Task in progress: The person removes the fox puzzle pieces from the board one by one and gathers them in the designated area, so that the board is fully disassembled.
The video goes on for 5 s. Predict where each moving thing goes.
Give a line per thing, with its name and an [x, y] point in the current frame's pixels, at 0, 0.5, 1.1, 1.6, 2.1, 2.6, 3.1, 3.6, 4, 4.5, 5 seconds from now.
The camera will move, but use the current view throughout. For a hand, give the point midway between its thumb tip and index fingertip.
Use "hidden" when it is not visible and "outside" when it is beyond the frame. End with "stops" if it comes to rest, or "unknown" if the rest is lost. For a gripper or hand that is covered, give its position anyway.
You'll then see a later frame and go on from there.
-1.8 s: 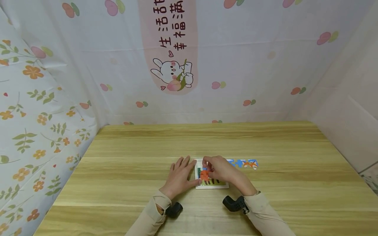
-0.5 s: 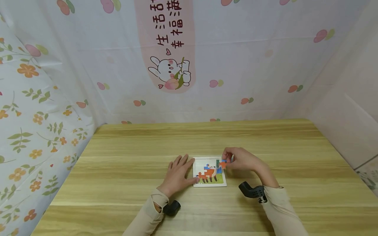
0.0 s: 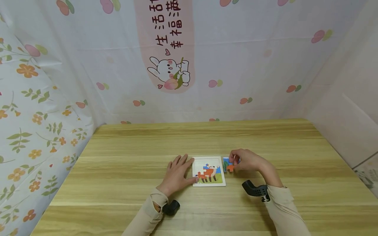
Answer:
right hand: [236, 167] [238, 168] [238, 171] [238, 170] [233, 168] [217, 170] [214, 169] [215, 168] [215, 168] [214, 170] [212, 172]

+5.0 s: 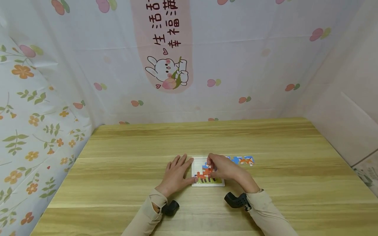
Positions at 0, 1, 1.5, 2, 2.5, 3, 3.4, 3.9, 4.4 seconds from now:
puzzle piece with orange fox back: [207, 170] [209, 168] [219, 166] [233, 168] [238, 169] [240, 172] stops
right hand: [211, 172] [213, 170] [225, 167] [240, 168] [244, 170] [246, 173] [246, 172] [247, 171] [245, 166]

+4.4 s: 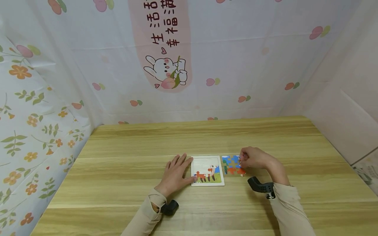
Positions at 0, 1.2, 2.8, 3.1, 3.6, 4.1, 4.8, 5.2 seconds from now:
puzzle piece with fox chest and sky: [215, 170] [215, 169] [218, 166] [233, 162] [247, 163] [252, 166] [253, 169] [253, 169]
right hand: [244, 165] [221, 171] [224, 167] [238, 163] [254, 165] [258, 168] [258, 171] [257, 171]

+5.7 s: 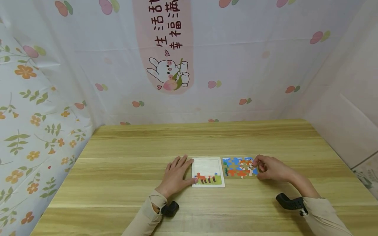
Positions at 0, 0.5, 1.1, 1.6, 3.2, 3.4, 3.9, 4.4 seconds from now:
right hand: [258, 172] [245, 170] [209, 178] [205, 178] stops

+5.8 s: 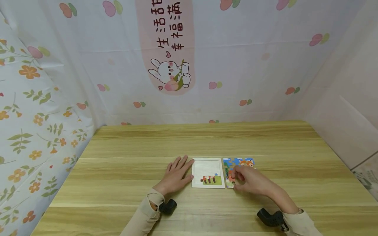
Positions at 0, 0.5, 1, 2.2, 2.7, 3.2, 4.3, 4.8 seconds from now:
right hand: [237, 184] [238, 186] [237, 186] [227, 185] [217, 181] stops

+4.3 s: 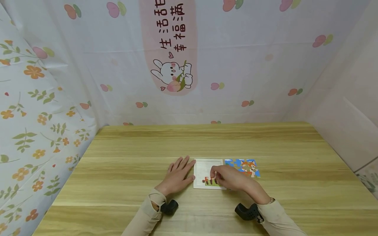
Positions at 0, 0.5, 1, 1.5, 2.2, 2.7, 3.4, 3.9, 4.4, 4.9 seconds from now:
puzzle piece with dark fox legs: [210, 182] [209, 180] [209, 180] [209, 180] [214, 177] [221, 179] [236, 176] [242, 178] [245, 183] [246, 185]
right hand: [217, 178] [218, 179] [217, 181] [218, 181] [222, 178] [231, 180] [245, 178] [251, 179] [255, 182] [254, 185]

